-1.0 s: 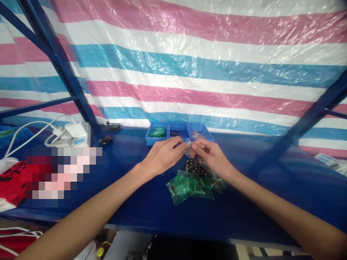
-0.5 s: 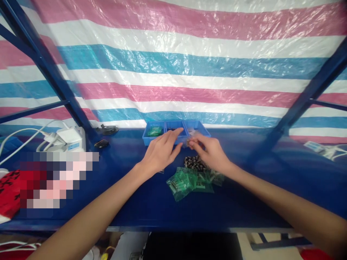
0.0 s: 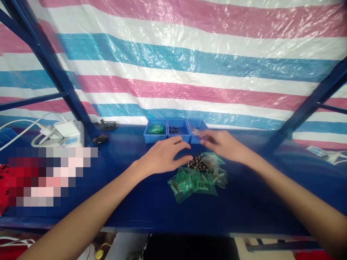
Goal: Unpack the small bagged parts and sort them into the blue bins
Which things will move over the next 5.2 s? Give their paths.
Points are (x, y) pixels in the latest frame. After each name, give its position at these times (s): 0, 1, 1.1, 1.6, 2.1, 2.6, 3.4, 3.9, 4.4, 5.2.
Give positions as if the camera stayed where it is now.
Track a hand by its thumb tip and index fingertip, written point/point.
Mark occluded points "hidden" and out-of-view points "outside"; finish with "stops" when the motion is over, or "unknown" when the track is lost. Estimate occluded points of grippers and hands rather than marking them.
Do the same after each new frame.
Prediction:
green bag of metal parts: (181, 186) (173, 170) stops
small pale green bag: (213, 159) (203, 155) (202, 154) hidden hidden hidden hidden hidden (204, 156) hidden
left hand: (192, 157)/(192, 147) (181, 154)/(188, 152) (181, 154)/(187, 151) (182, 151)/(180, 154) (186, 145)/(182, 150) (187, 151)/(188, 146) (188, 146)/(187, 146) (186, 146)/(189, 143) (177, 147)/(178, 146) (185, 154)/(183, 152)
right hand: (201, 141)/(199, 138) (196, 162)/(191, 155) (194, 160)/(191, 153) (192, 150)/(191, 151) (186, 152)/(186, 156) (189, 146)/(190, 150) (189, 146)/(189, 150) (192, 144)/(192, 147) (186, 130)/(184, 131) (189, 155)/(188, 157)

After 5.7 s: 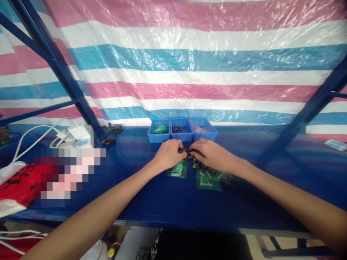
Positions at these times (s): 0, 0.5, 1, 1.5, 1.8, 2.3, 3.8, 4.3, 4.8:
small black component: (185, 150) (188, 147) (190, 143) (189, 146) (190, 144) (189, 144) hidden hidden hidden
left hand: (184, 152)/(182, 151) (188, 149)/(186, 149) (189, 144)/(190, 144) (189, 143)/(191, 145) (191, 145)/(190, 144) (189, 147)/(192, 140) (184, 151)/(183, 152) (183, 151)/(184, 150) (179, 149)/(184, 150)
right hand: (192, 152)/(189, 154) (192, 148)/(188, 148) (191, 146)/(189, 146) (191, 147)/(192, 149) (192, 146)/(191, 146) (189, 143)/(192, 148) (189, 146)/(186, 149) (188, 150)/(185, 153) (188, 150)/(186, 152)

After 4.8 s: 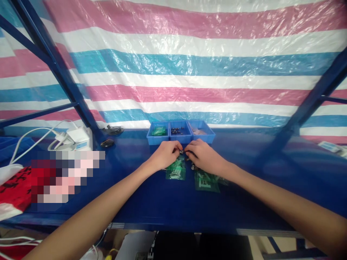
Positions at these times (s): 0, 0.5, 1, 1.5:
small black component: (182, 152) (181, 152) (184, 151) (186, 143)
left hand: (178, 151)/(182, 152) (182, 155)/(182, 151) (181, 154)/(181, 153) (185, 141)/(186, 142)

